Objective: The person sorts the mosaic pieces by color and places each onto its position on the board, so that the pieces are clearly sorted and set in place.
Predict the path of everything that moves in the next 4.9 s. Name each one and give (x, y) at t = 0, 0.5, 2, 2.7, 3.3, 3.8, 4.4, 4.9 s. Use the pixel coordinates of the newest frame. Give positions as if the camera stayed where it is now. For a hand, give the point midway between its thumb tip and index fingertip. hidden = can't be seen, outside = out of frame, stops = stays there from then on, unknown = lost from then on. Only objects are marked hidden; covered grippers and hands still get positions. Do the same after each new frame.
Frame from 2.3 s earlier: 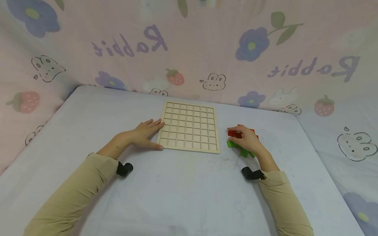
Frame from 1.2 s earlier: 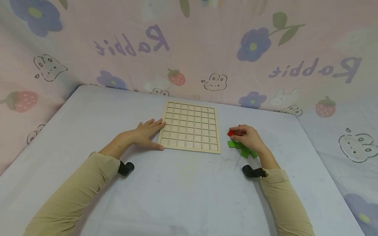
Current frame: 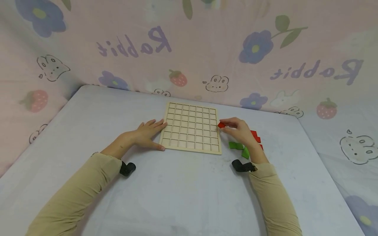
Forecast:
red square mosaic tile: (221, 125) (218, 123) (203, 118) (195, 115) (188, 113) (181, 113) (174, 114) (172, 116)
right hand: (223, 125) (220, 124) (204, 117) (196, 115) (190, 113) (182, 113) (175, 114) (173, 115)

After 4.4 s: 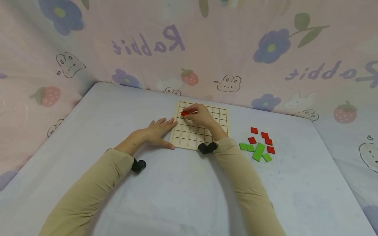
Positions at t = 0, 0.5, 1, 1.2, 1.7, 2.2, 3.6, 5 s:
right hand: (185, 113) (183, 114) (182, 114) (183, 114) (184, 114) (185, 112) (203, 113) (219, 116)

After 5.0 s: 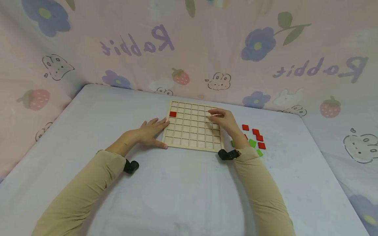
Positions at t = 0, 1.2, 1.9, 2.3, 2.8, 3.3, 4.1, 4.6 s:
right hand: (211, 114) (223, 118) (231, 121) (235, 123) (238, 126) (243, 129) (247, 135) (247, 137)

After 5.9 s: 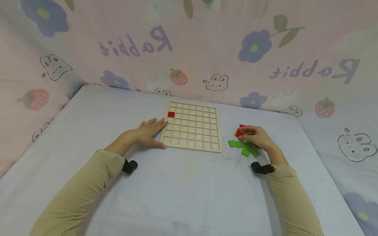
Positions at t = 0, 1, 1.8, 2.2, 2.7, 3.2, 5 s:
red square mosaic tile: (239, 134) (232, 129) (223, 125) (219, 123) (212, 122) (206, 121) (188, 116)
right hand: (241, 134) (233, 129) (225, 126) (220, 124) (213, 123) (207, 121) (188, 116)

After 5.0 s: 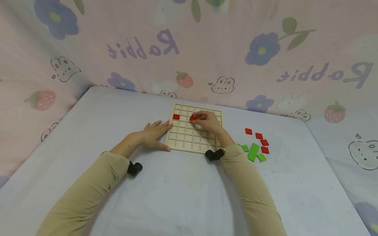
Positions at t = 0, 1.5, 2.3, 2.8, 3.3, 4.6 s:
red square mosaic tile: (193, 119) (186, 118) stops
right hand: (193, 119) (186, 118) (186, 118) (185, 117) (185, 117) (196, 116)

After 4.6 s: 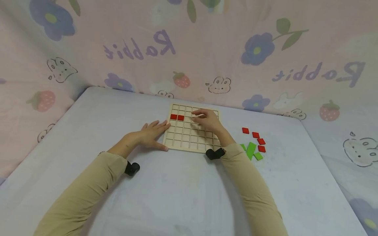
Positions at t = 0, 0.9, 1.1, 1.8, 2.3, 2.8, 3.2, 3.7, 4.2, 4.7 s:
right hand: (193, 116) (201, 118) (202, 118) (209, 118) (213, 120) (218, 122) (223, 123) (229, 124) (233, 125) (238, 127)

